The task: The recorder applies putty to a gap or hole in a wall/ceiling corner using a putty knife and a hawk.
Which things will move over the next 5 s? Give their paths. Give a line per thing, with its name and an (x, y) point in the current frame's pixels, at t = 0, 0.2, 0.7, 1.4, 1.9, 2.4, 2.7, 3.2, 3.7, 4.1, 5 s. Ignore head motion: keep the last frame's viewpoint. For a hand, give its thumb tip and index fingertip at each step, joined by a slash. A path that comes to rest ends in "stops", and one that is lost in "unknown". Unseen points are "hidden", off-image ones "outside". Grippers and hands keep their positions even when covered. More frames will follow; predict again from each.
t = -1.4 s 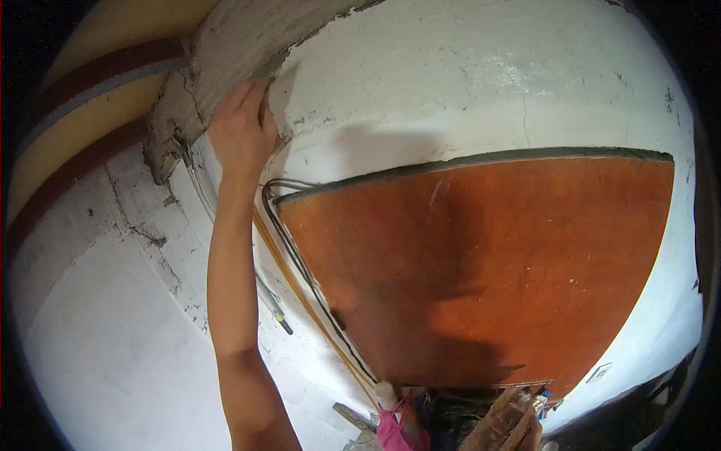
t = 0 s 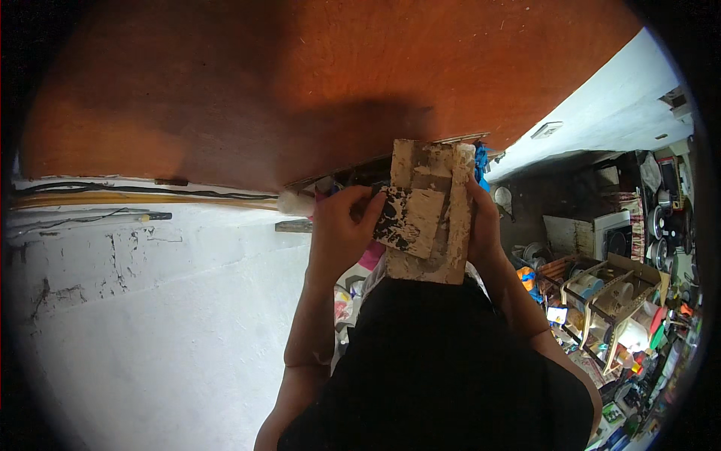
black putty knife smeared with putty: (406, 220) (410, 222) (433, 207) (444, 216) (443, 210) (407, 202) (414, 206) (410, 189) (414, 220) (407, 215) (403, 195)
rectangular putty-covered hawk: (430, 211) (430, 214) (431, 202) (442, 189) (440, 189) (441, 198) (440, 200) (433, 215) (435, 202) (440, 203) (441, 212)
left hand: (381, 197)/(373, 199) (389, 207)/(381, 203) (430, 224)/(420, 222) (438, 248)/(439, 236) (440, 228)/(433, 216) (404, 197)/(399, 202) (399, 198)/(390, 202) (394, 170)/(389, 175) (409, 217)/(405, 219) (396, 207)/(397, 215) (395, 189)/(395, 195)
right hand: (474, 176)/(443, 175) (473, 178)/(442, 174) (471, 175)/(446, 177) (475, 175)/(458, 170) (478, 170)/(458, 168) (489, 172)/(460, 169) (492, 170)/(461, 168) (482, 172)/(449, 178) (488, 169)/(461, 169) (492, 169)/(466, 173) (489, 180)/(459, 183)

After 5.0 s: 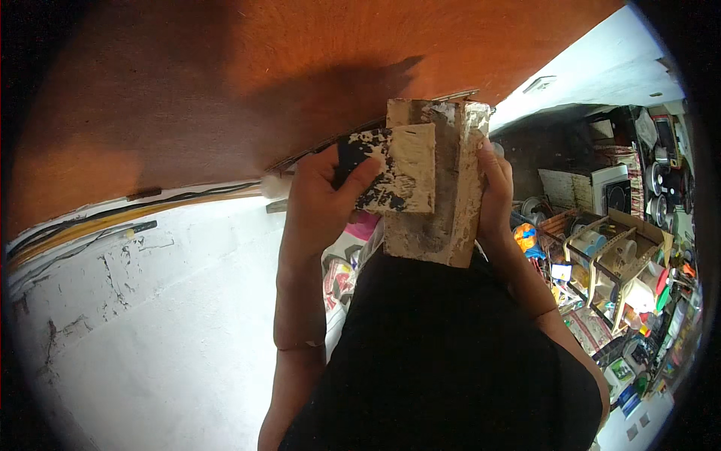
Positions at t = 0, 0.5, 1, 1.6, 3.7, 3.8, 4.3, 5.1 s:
black putty knife smeared with putty: (389, 169) (402, 157) (404, 149) (399, 148) (408, 219) (394, 208) (387, 201) (354, 170)
rectangular putty-covered hawk: (435, 182) (430, 188) (429, 193) (429, 196) (436, 170) (439, 171) (445, 179) (444, 195)
left hand: (379, 164)/(380, 170) (392, 149)/(388, 156) (385, 139)/(385, 144) (384, 143)/(380, 147) (378, 202)/(375, 204) (379, 202)/(376, 203) (388, 203)/(385, 203) (350, 164)/(351, 165)
right hand: (485, 142)/(451, 147) (477, 148)/(448, 153) (478, 150)/(451, 155) (477, 156)/(447, 160) (489, 126)/(462, 115) (490, 127)/(463, 115) (501, 140)/(470, 128) (503, 154)/(466, 147)

